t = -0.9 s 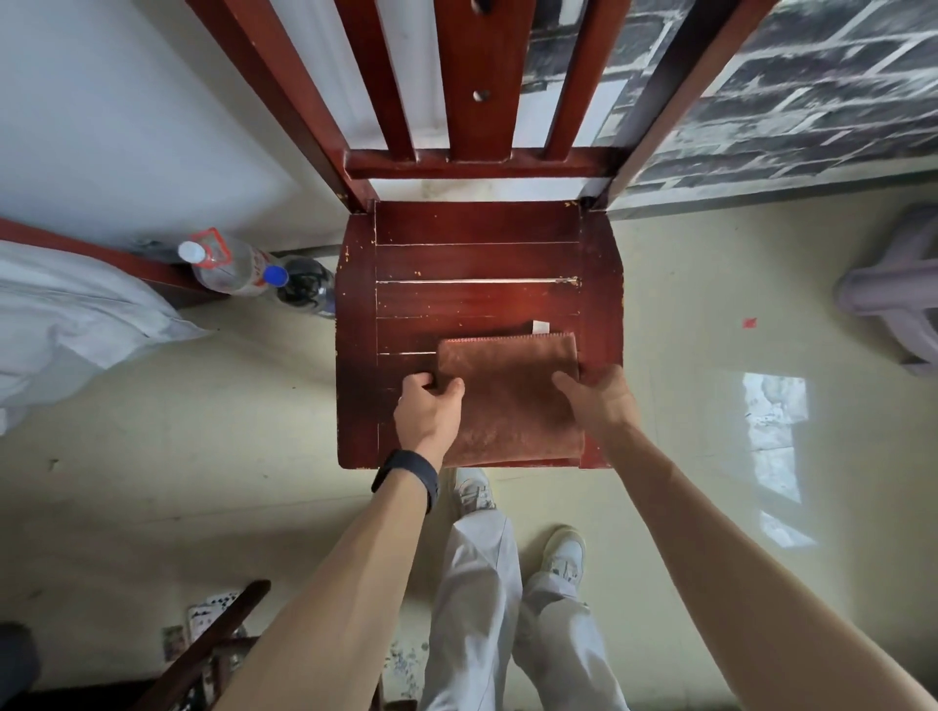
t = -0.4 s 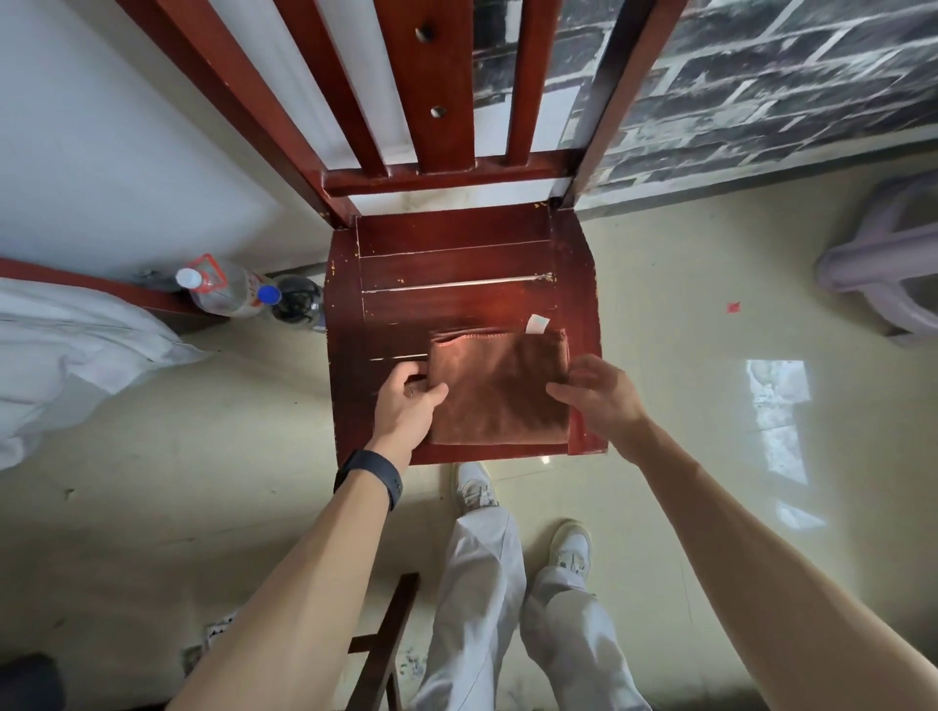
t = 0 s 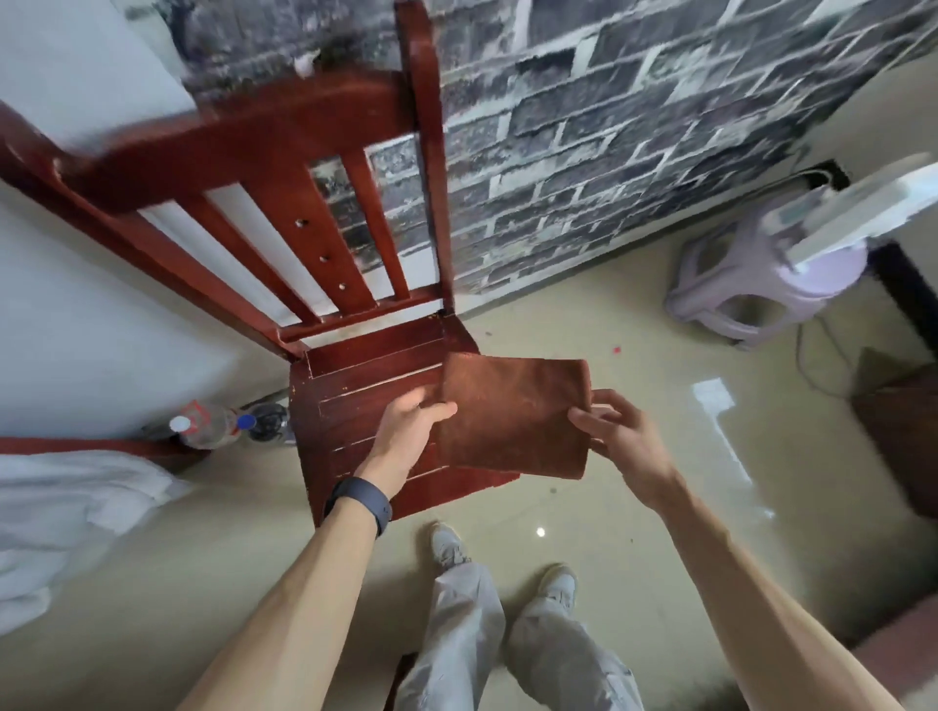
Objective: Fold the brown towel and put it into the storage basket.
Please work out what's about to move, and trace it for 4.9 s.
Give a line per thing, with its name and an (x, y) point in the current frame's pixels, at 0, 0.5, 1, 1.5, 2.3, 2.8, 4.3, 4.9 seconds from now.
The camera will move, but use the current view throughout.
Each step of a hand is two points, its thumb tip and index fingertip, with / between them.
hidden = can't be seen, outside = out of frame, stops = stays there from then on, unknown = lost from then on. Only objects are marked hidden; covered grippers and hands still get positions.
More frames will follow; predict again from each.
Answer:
folded brown towel: (514, 415) outside outside outside outside outside outside outside
left hand: (458, 404)/(458, 390) outside outside outside outside outside outside outside
right hand: (570, 418)/(573, 410) outside outside outside outside outside outside outside

